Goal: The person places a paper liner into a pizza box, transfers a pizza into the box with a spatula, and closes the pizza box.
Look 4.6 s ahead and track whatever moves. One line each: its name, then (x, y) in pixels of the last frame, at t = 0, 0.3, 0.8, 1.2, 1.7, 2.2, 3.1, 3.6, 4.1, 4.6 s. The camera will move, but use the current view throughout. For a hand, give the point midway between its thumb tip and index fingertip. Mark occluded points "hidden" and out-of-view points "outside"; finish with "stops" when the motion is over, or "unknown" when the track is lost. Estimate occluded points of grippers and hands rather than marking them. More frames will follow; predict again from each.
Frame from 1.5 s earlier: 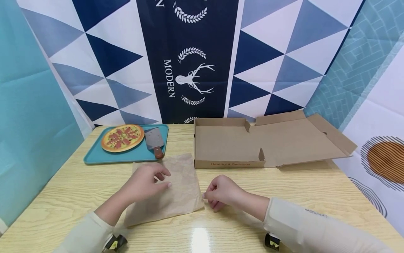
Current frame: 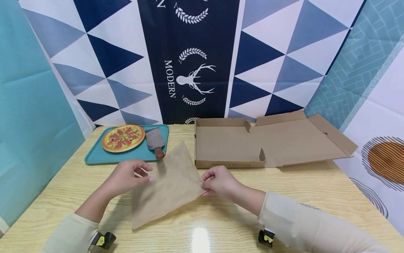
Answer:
brown paper liner: (166, 186) (179, 178) (197, 162) (206, 155) (214, 151) (219, 143) (220, 133) (225, 130) (233, 127) (237, 131)
left hand: (158, 175) (161, 177) (166, 176) (173, 173) (188, 165) (192, 157) (193, 141) (198, 138) (203, 137) (203, 140)
right hand: (208, 185) (218, 174) (239, 161) (251, 156) (259, 159) (264, 158) (256, 123) (259, 125) (268, 123) (270, 125)

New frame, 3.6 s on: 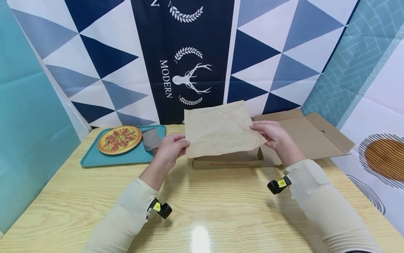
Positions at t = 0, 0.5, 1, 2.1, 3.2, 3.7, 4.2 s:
brown paper liner: (222, 130) (234, 129) (237, 133) (221, 136) (220, 142) stops
left hand: (195, 139) (200, 137) (200, 140) (199, 145) stops
right hand: (256, 125) (265, 123) (267, 124) (250, 126) (253, 132) (253, 136) (252, 138)

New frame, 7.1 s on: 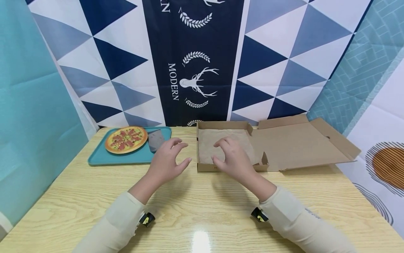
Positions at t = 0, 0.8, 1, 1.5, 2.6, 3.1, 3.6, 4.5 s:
left hand: (195, 152) (173, 150) (167, 149) (152, 146) (122, 145) (96, 149) (95, 151) (96, 158)
right hand: (221, 152) (202, 159) (196, 159) (182, 156) (169, 151) (162, 154) (165, 154) (167, 150)

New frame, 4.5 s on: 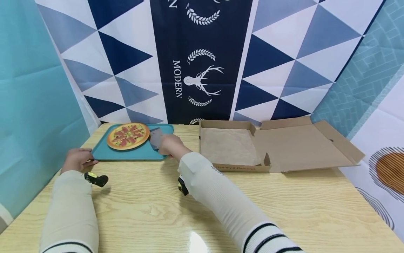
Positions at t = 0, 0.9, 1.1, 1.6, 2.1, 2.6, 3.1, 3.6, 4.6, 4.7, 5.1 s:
metal spatula with wooden handle: (156, 139) (158, 142) (159, 142) (168, 133) (165, 129) (162, 131) (161, 138) (171, 146) (159, 150) (158, 149) (153, 150)
right hand: (170, 148) (169, 156) (175, 154) (187, 145) (178, 151) (179, 152) (190, 152) (198, 146) (184, 151) (182, 151) (176, 151)

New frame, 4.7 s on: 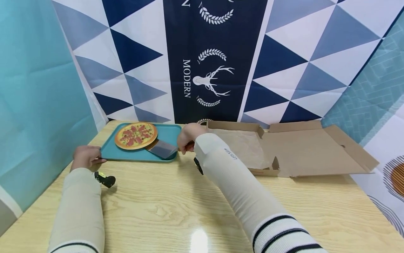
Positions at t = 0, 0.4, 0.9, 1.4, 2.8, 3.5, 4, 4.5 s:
metal spatula with wooden handle: (169, 149) (163, 149) (157, 147) (156, 147) (148, 145) (157, 152) (157, 153) (161, 156)
right hand: (190, 151) (184, 151) (176, 149) (175, 151) (164, 152) (174, 160) (169, 163) (175, 168)

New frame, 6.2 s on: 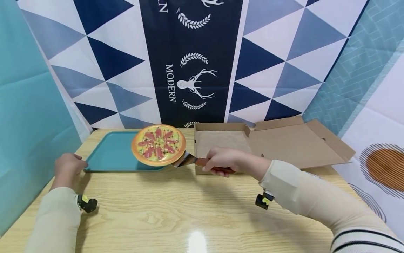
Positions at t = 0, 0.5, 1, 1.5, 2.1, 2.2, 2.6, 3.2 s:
metal spatula with wooden handle: (187, 160) (207, 159) (221, 161) (234, 162) (247, 160) (249, 160) (255, 161) (252, 161)
small round pizza: (158, 145) (176, 143) (190, 143) (204, 142) (218, 142) (220, 142) (228, 142) (226, 143)
left hand: (88, 163) (115, 153) (138, 153) (155, 154) (184, 160) (188, 160) (199, 156) (203, 153)
right hand: (211, 172) (232, 173) (246, 176) (259, 176) (274, 178) (275, 178) (279, 178) (273, 173)

